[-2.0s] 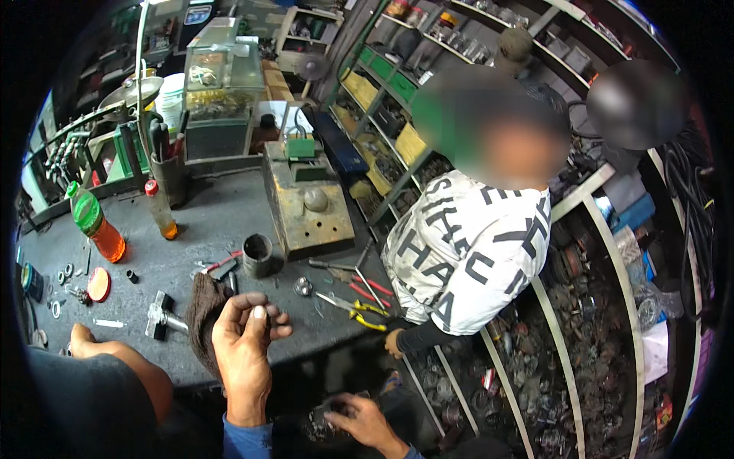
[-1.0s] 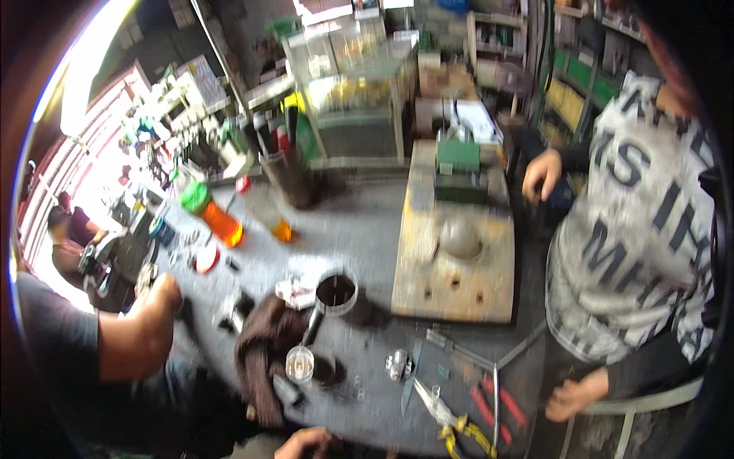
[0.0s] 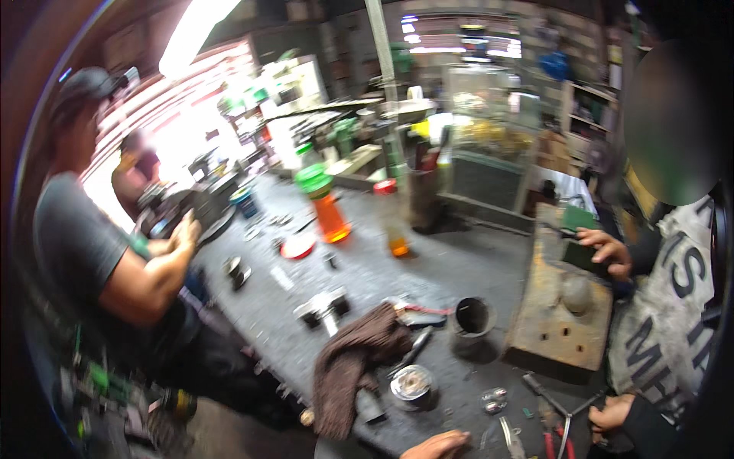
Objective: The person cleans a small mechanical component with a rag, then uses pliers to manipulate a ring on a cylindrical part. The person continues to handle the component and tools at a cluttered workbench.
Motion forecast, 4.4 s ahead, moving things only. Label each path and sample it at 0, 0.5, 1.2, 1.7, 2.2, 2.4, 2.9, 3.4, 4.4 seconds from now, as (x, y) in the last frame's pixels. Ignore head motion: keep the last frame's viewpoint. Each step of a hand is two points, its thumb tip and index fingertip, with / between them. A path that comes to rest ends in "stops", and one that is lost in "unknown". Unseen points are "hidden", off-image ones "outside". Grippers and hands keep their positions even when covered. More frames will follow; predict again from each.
small copper contact plate: hidden hidden hidden hidden hidden hidden hidden (487, 455) (451, 446)
left hand: (453, 447)/(460, 438) (449, 411)/(451, 406) (441, 413)/(446, 409) (428, 416)/(432, 409) (390, 420)/(394, 414) (433, 423)/(438, 416) (436, 425)/(439, 419) (448, 429)/(449, 415) (420, 441)/(422, 424)
right hand: (469, 455)/(473, 452) (454, 447)/(457, 445) (486, 446)/(485, 435) (636, 189)/(623, 178) outside outside outside outside/(499, 439) (458, 448)/(458, 438)

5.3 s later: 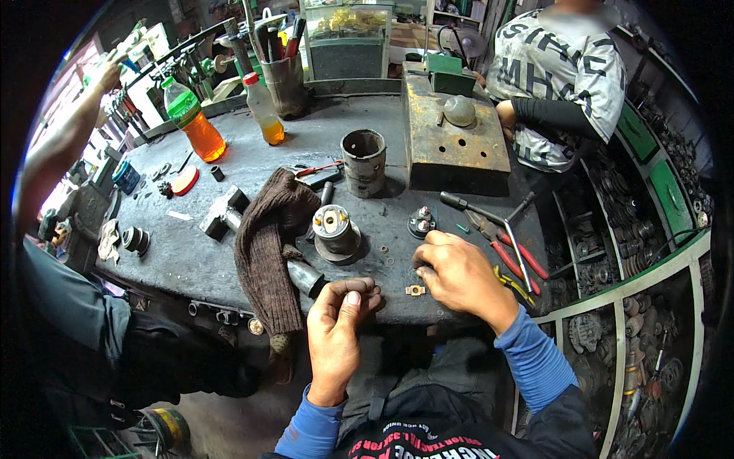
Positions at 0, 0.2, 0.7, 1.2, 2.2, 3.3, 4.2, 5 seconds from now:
small copper contact plate: (415, 290) (415, 290) (415, 290) (415, 290) (415, 290) (394, 290) hidden (378, 294)
small metal plunger rod: hidden hidden hidden hidden (370, 296) (386, 295) hidden hidden
left hand: (357, 291)/(364, 285) (356, 297)/(363, 290) (381, 303)/(379, 290) (376, 289)/(370, 273) (372, 303)/(368, 285) (386, 302)/(377, 269) (383, 305)/(377, 292) (380, 303)/(373, 291)
right hand: (423, 270)/(422, 262) (417, 263)/(417, 256) (390, 265)/(389, 256) (392, 264)/(394, 249) (390, 257)/(396, 246) (399, 298)/(395, 284) (419, 298)/(422, 288) (389, 306)/(383, 290)

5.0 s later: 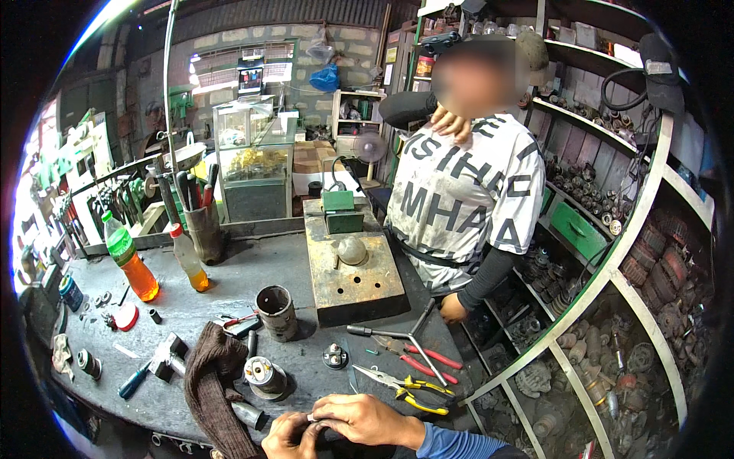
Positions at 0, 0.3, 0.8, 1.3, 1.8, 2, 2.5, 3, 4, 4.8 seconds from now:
right hand: (324, 426)/(315, 415) (324, 428)/(314, 417) (325, 420)/(317, 413) (328, 418)/(321, 408) (337, 405)/(329, 397) (346, 382)/(339, 376) (329, 398)/(328, 391) (327, 414)/(326, 408) (338, 416)/(326, 410) (346, 393)/(340, 388)

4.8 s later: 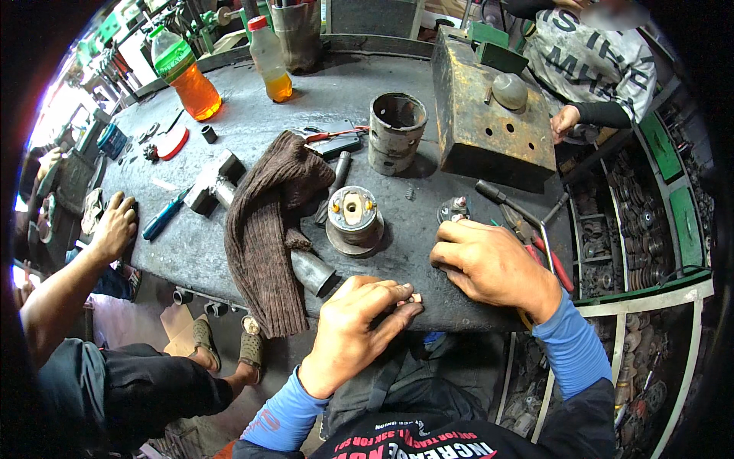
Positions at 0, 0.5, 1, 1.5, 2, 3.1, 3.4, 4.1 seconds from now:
right hand: (449, 270)/(445, 261) (448, 272)/(440, 263) (440, 281)/(431, 267) (423, 290)/(417, 278) (427, 297)/(421, 288) stops

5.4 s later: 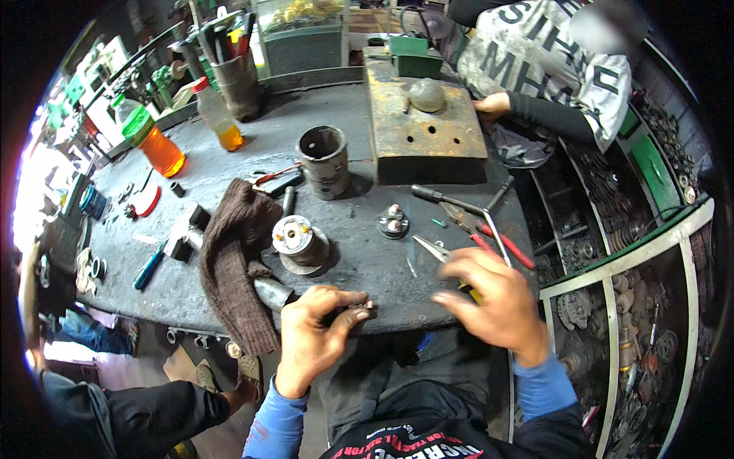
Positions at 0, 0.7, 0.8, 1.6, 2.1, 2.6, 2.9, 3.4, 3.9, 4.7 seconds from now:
yellow-handled needle-nose pliers: (459, 271) (480, 265) (486, 256) (399, 284) (382, 289) (374, 296) (373, 298) (365, 280) (365, 274) (362, 289)
right hand: (438, 303)/(447, 277) (494, 292)/(518, 245) (491, 274)/(519, 211) (486, 231)/(408, 193) (455, 258)/(385, 204) (434, 290)/(378, 216) (417, 313)/(390, 229) (388, 286)/(388, 221) (392, 249)/(388, 214) (386, 257)/(384, 219)

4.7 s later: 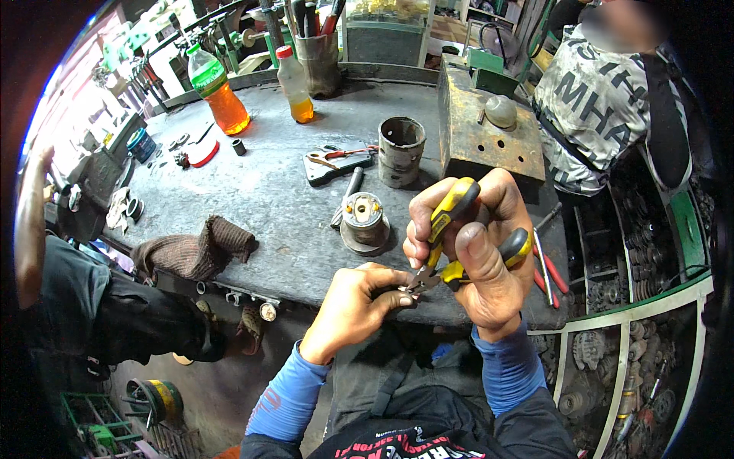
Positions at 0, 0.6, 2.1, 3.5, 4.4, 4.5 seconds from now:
yellow-handled needle-nose pliers: (442, 262) (453, 267) (476, 286) stops
brown knitted rag: (197, 252) (197, 252) (197, 252) (346, 311) (369, 313) (370, 308)
small copper contact plate: (408, 291) (406, 290) (395, 326) hidden hidden hidden
left hand: (407, 300)/(407, 280) (406, 299)/(405, 278) (391, 333)/(383, 319) (334, 303)/(334, 308) (362, 295)/(350, 308) (359, 293)/(354, 298)
right hand: (476, 234)/(464, 207) (433, 292)/(453, 257) (407, 334)/(396, 312) (366, 332)/(357, 320) (384, 334)/(383, 330) (389, 325)/(390, 321)

